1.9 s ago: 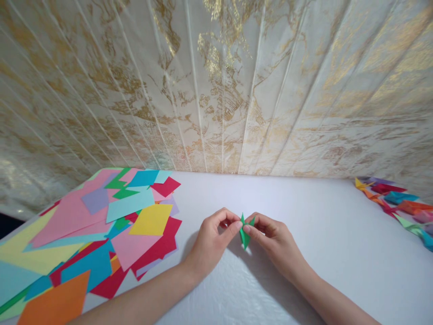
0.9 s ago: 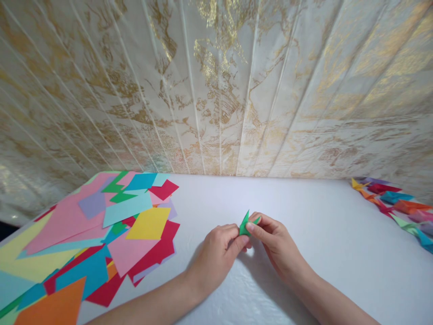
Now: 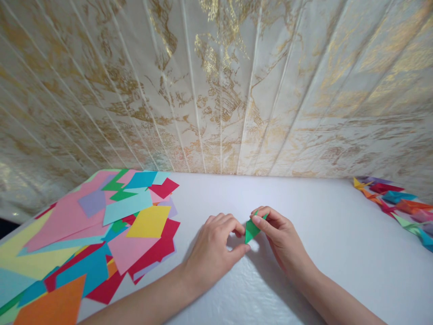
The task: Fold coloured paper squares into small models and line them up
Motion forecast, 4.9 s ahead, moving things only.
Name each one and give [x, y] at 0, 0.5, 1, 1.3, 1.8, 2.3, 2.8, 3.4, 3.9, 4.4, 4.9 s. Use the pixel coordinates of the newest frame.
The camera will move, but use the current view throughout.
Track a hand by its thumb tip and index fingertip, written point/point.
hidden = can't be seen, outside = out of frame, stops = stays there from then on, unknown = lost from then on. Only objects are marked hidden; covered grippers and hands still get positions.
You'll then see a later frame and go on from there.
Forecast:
green origami crane: [252, 229] [248, 233] [247, 235] [247, 237] [249, 231] [255, 232] [251, 231] [254, 239] [245, 230] [242, 226] [243, 231]
left hand: [244, 245]/[242, 242] [241, 232]/[244, 229] [240, 227]/[241, 229] [243, 229]/[243, 231] [238, 227]/[238, 236] [247, 226]/[243, 235] [243, 228]/[243, 232] [241, 234]/[242, 241] [240, 226]/[239, 236] [236, 221]/[230, 232] [237, 225]/[233, 234]
right hand: [252, 217]/[256, 225] [247, 222]/[251, 227] [246, 225]/[247, 231] [245, 227]/[248, 234] [245, 230]/[240, 235] [250, 229]/[244, 233] [249, 227]/[249, 232] [247, 228]/[251, 239] [246, 221]/[240, 222] [250, 219]/[244, 219] [245, 224]/[246, 229]

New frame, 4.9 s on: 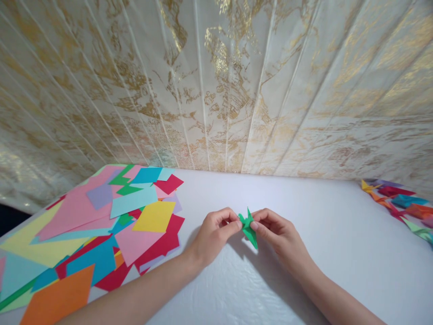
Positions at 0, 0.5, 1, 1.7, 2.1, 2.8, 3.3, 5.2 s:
green origami crane: [248, 228] [249, 227] [247, 217] [247, 219] [248, 228] [246, 226] [247, 226] hidden
left hand: [242, 223]/[238, 231] [247, 227]/[241, 235] [243, 220]/[244, 224] [241, 221]/[230, 216] [244, 232]/[243, 222] [253, 235]/[245, 243] [252, 231]/[244, 238] [198, 309]/[212, 311]
right hand: [251, 222]/[251, 227] [249, 225]/[258, 216] [249, 222]/[250, 224] [248, 225]/[254, 215] unknown

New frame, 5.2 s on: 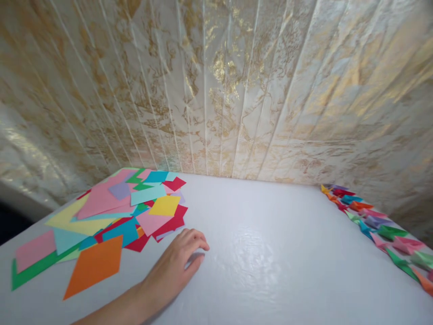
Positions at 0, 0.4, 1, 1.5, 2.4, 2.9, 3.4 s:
pale blue paper sheet: [148, 194] [148, 194] [154, 190] [148, 196] [227, 217] [184, 192] [169, 220]
left hand: [199, 254]/[208, 255] [175, 220]/[188, 202] [151, 210]/[158, 197] [145, 192]/[144, 188] [219, 223]/[220, 224] [171, 189]/[180, 191] [170, 178]/[166, 172]

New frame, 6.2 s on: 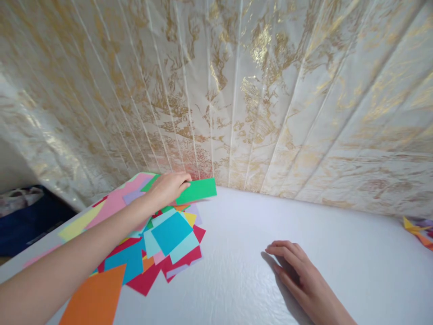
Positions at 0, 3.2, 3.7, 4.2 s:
small green paper sheet: [194, 190] [206, 217] stops
pink paper sheet: [175, 189] [175, 189] [176, 194] [178, 198]
left hand: [190, 184]/[189, 189] [163, 179]/[161, 177] unknown

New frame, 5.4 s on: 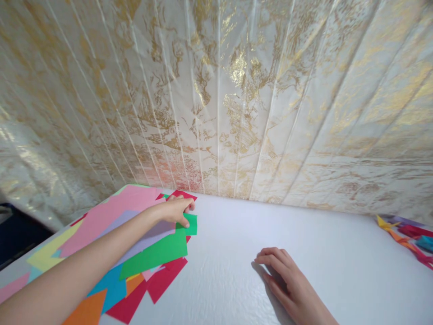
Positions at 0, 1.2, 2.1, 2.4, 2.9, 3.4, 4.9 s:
small green paper sheet: [187, 225] [260, 259] [262, 268] [260, 269] [257, 271] [255, 267] [267, 289]
left hand: [193, 218]/[193, 211] [248, 284]/[248, 284] [261, 307]/[251, 267] [255, 290]/[250, 269] [261, 304]/[252, 268] [253, 287]/[249, 277] outside/[261, 305]
right hand: [270, 274]/[255, 268] [297, 276]/[278, 277] [268, 287]/[259, 266] [263, 296]/[256, 269] [262, 290]/[254, 265] [268, 284]/[257, 274] [275, 275]/[277, 284]

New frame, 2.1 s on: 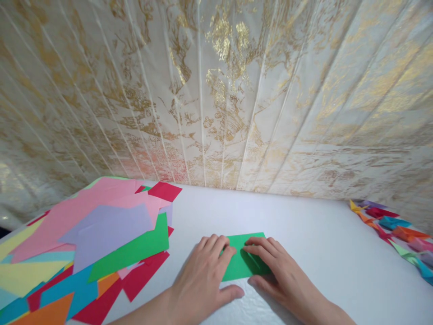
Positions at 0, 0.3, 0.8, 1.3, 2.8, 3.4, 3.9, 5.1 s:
small green paper sheet: [245, 255] [243, 257] [240, 259] [238, 255] [249, 275] [249, 277] [249, 277] [245, 278]
left hand: [243, 293]/[235, 256] [238, 277]/[234, 258] [243, 290]/[236, 256] [236, 275]/[232, 266] [233, 312]/[243, 291] [234, 308]/[242, 290] [236, 308]/[242, 290] [229, 319]/[233, 293]
right hand: [251, 274]/[242, 254] [245, 282]/[239, 257] [244, 276]/[238, 253] [250, 271]/[240, 262] [257, 261]/[259, 269] [257, 261]/[258, 270] [257, 262]/[256, 269] [248, 287]/[238, 265]

